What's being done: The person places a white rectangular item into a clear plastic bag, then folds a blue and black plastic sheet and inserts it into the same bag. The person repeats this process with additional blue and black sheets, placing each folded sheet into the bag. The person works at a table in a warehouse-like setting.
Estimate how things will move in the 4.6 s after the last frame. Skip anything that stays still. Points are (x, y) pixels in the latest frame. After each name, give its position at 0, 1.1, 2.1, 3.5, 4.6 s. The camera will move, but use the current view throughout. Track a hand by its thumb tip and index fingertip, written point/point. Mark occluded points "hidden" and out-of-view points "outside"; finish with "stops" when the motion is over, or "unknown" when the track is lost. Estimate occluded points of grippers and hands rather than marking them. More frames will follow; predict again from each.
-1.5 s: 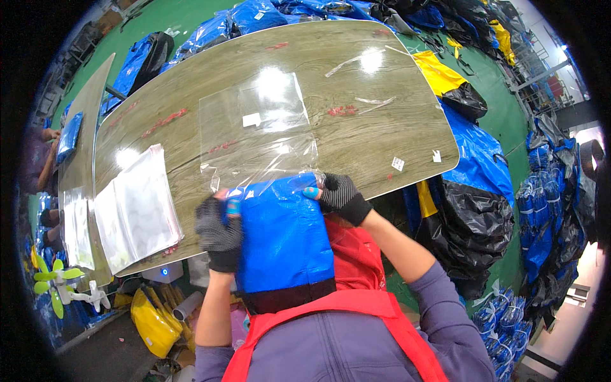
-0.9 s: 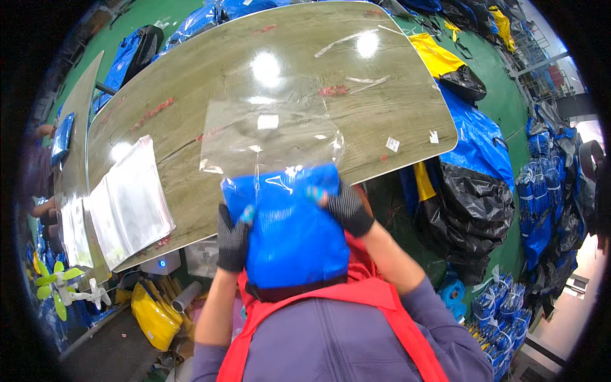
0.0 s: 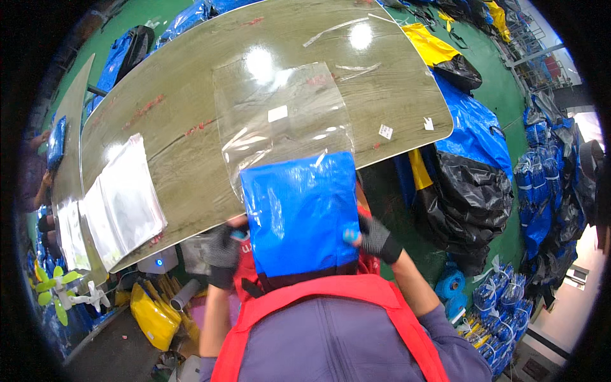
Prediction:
folded blue and black sheet: (302, 220) (297, 231) (286, 237) (287, 234) (286, 225)
clear plastic bag: (288, 153) (291, 190) (280, 199) (283, 221) (289, 238)
left hand: (240, 229)/(238, 215) (279, 259)/(270, 230) (245, 238)/(249, 216) (243, 231)/(246, 212) (248, 202)/(222, 167)
right hand: (343, 224)/(338, 203) (330, 238)/(322, 211) (333, 246)/(317, 218) (320, 223)/(313, 207) (307, 202)/(312, 149)

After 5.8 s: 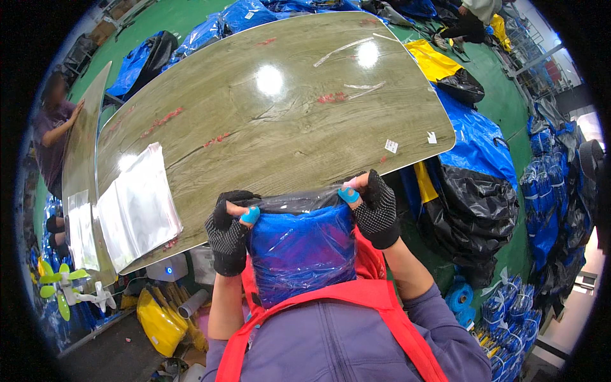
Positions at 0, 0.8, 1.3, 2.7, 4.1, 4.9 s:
folded blue and black sheet: (302, 246) (308, 245) (314, 237) (317, 199) (293, 222) (286, 217)
clear plastic bag: (302, 246) (309, 249) (314, 242) (318, 181) (291, 212) (285, 211)
thin adhesive backing strip: hidden hidden hidden hidden (232, 149) (286, 120)
left hand: (254, 212)/(247, 212) (301, 232)/(294, 212) (279, 223)/(282, 213) (218, 144)/(217, 116) (226, 160)/(236, 150) (206, 194)/(222, 185)
right hand: (341, 191)/(346, 186) (322, 221)/(320, 183) (330, 200)/(320, 171) (256, 100)/(244, 100) (236, 155)/(237, 143) (345, 161)/(325, 151)

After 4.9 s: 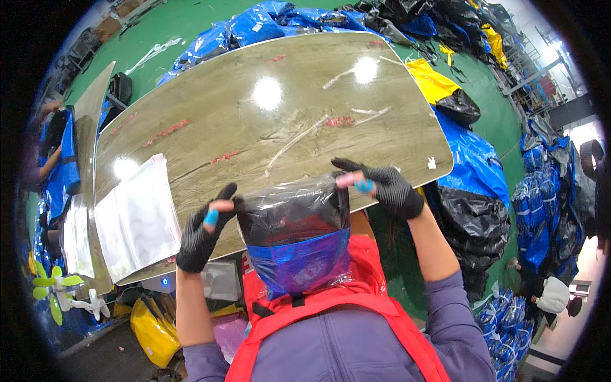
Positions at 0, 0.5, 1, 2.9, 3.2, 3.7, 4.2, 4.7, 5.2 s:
folded blue and black sheet: (298, 241) (307, 257) (267, 41) hidden hidden hidden hidden hidden hidden
clear plastic bag: (297, 235) (306, 253) (264, 35) hidden hidden hidden hidden hidden hidden
large blue and black sheet with handles: (473, 193) (473, 193) (472, 189) (302, 160) (304, 153) (315, 164) (304, 169) (324, 178) (301, 199)
left hand: (217, 214)/(233, 205) (267, 215)/(249, 188) (220, 120)/(224, 104) (322, 196)/(327, 154) (320, 162)/(314, 137) (365, 179)/(364, 143) (363, 180)/(361, 153) (382, 210)/(392, 182) (182, 303)/(185, 291)
right hand: (356, 189)/(336, 178) (324, 225)/(317, 203) (444, 172)/(445, 174) (372, 70)/(377, 63) (415, 121)/(423, 113) (455, 166)/(457, 161) (446, 150)/(455, 161) (411, 152)/(415, 123) (374, 161)/(381, 122)

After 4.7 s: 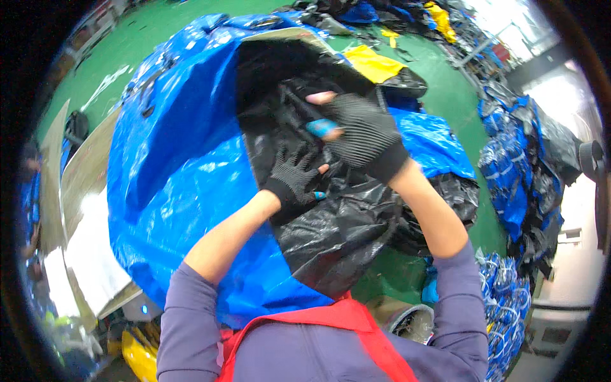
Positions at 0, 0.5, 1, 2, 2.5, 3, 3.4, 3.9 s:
large blue and black sheet with handles: (250, 177) (239, 200) (232, 188) (232, 163) (244, 191) (246, 196) (251, 197) (271, 179)
left hand: (323, 198)/(328, 167) (157, 325)/(159, 314) (311, 277)/(315, 252) (118, 159)/(97, 151) (246, 180)/(250, 168) (194, 210)/(180, 177) (166, 184)/(153, 162) (289, 165)/(291, 129)
right hand: (333, 132)/(334, 101) (310, 151)/(312, 112) (286, 123)/(297, 95) (271, 99)/(268, 81) (303, 160)/(286, 156) (306, 145)/(302, 115) (332, 141)/(335, 115) (360, 220)/(355, 201)

